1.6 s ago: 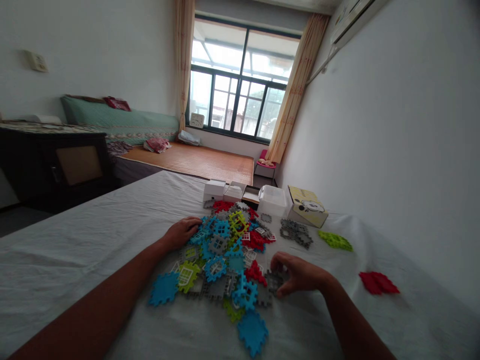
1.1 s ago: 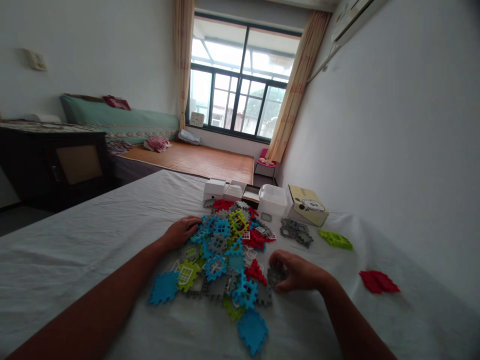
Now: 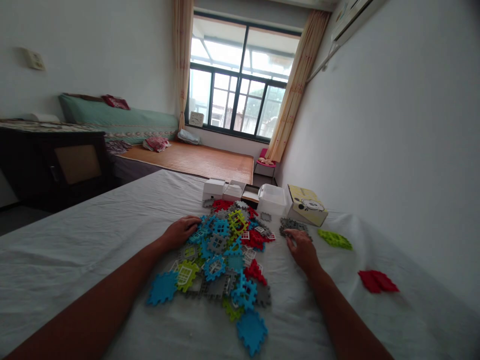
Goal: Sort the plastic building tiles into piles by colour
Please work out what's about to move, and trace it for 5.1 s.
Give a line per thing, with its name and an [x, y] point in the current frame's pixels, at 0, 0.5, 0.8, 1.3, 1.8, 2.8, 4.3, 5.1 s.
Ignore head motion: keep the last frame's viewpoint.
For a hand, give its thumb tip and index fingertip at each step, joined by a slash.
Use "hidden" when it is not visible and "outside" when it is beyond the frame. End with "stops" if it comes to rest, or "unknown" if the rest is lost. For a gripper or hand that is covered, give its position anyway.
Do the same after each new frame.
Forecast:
red tile with large opening: [255, 240] [255, 240] [255, 240] [255, 246] [254, 249] [261, 260] [258, 263] [380, 274]
right hand: [288, 239]/[283, 232] [276, 247]/[273, 234] [261, 254]/[256, 240] [263, 259]/[257, 245] [262, 266]/[261, 254] [274, 252]/[271, 241] [262, 269]/[263, 255] [380, 270]/[383, 271]

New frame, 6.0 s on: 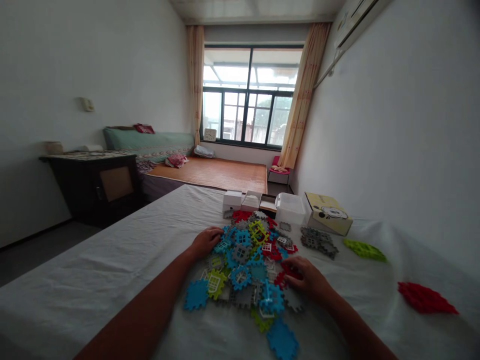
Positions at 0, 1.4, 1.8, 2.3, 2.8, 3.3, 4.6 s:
red plastic tile: [285, 276] [295, 279] [294, 266] [292, 259] [326, 259] [432, 285] hidden
red tile with four holes: hidden [289, 278] [289, 278] [289, 278] [289, 278] [289, 278] [423, 284]
right hand: [287, 277]/[283, 266] [298, 278]/[290, 267] [299, 273]/[292, 261] [304, 270]/[297, 258] [328, 263]/[322, 251] [409, 272]/[408, 270] [432, 277]/[431, 275]

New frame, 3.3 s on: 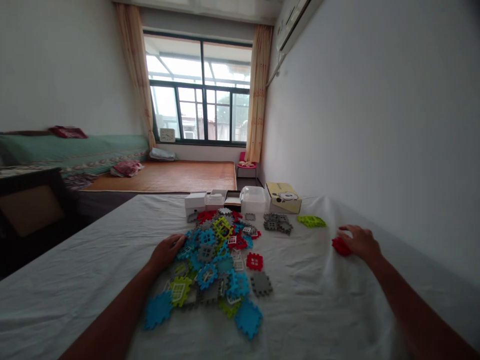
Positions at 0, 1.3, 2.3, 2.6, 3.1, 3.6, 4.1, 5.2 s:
red tile with four holes: [255, 262] [346, 237] hidden hidden hidden hidden hidden hidden
red plastic tile: [241, 242] [241, 242] [240, 244] [248, 236] [365, 247] [362, 261] stops
right hand: [335, 232]/[336, 230] [349, 231]/[349, 230] [244, 248]/[239, 247] [249, 234]/[248, 234] [355, 239]/[355, 240] [305, 239]/[300, 237] [243, 254]/[238, 244] [256, 238]/[252, 235]

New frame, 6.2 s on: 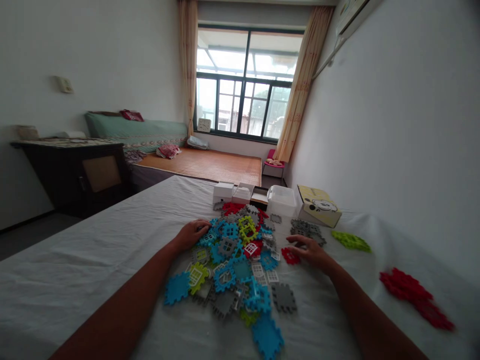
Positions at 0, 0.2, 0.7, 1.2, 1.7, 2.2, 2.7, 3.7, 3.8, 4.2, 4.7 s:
red plastic tile: [290, 255] [293, 255] [413, 267] [410, 283] hidden hidden hidden hidden hidden hidden hidden
red plastic tile: [253, 249] [253, 249] [253, 249] [253, 249] [252, 250] [262, 245] [269, 243] [295, 247] [332, 246] [443, 309] [452, 320]
white window insert: [251, 248] [251, 248] [251, 248] [251, 248] [251, 247] [264, 247] [269, 283] stops
right hand: [293, 251]/[288, 242] [297, 265]/[288, 247] [404, 270]/[406, 264] [411, 277]/[421, 271] [254, 262]/[251, 241] [268, 247]/[265, 242] [272, 242]/[268, 240] [294, 249]/[287, 243] [332, 253]/[324, 244] [433, 306]/[432, 289] [444, 321]/[435, 296]

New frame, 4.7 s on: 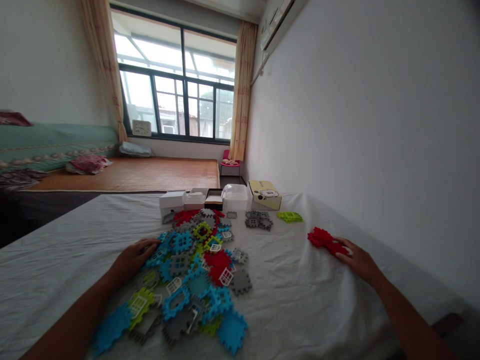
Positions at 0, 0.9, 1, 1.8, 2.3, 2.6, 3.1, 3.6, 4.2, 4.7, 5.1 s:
solid red tile: [219, 268] [215, 267] [216, 271] [217, 265] [327, 255] [327, 255] [327, 255] hidden hidden hidden hidden
solid red tile: hidden hidden hidden hidden [215, 264] [215, 264] [213, 263] [326, 249] [324, 255] hidden hidden
red tile with holes: hidden hidden hidden hidden hidden hidden hidden [213, 256] [212, 257] [221, 253] [319, 243]
right hand: [338, 253]/[334, 239] [214, 280]/[216, 248] [219, 272]/[218, 246] [233, 258]/[232, 254] [324, 259]/[321, 252] [292, 252]/[290, 251] [216, 277]/[210, 255] [318, 252]/[321, 251] [218, 270]/[213, 261] [226, 253]/[226, 254] [313, 248]/[315, 249]

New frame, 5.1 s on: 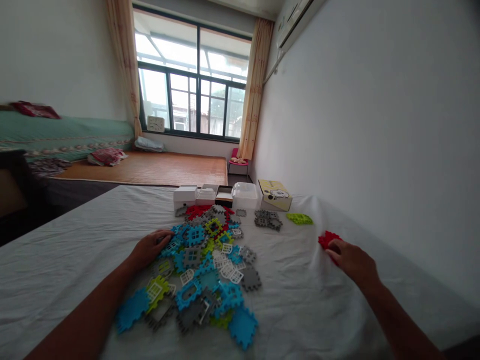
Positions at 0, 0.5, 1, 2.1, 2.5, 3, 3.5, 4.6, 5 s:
red tile with holes: [332, 246] [340, 253] hidden hidden hidden hidden hidden hidden hidden
blue plastic tile: hidden [235, 256] [235, 256] [237, 261] [235, 249] [244, 234] [275, 215] [299, 248] [299, 253]
right hand: [325, 251]/[327, 252] [271, 251]/[268, 245] [252, 239]/[245, 229] [247, 259]/[241, 252] [243, 251]/[234, 232] [251, 235]/[247, 225] [277, 214]/[279, 213] [297, 255]/[292, 243] [313, 238]/[312, 231]

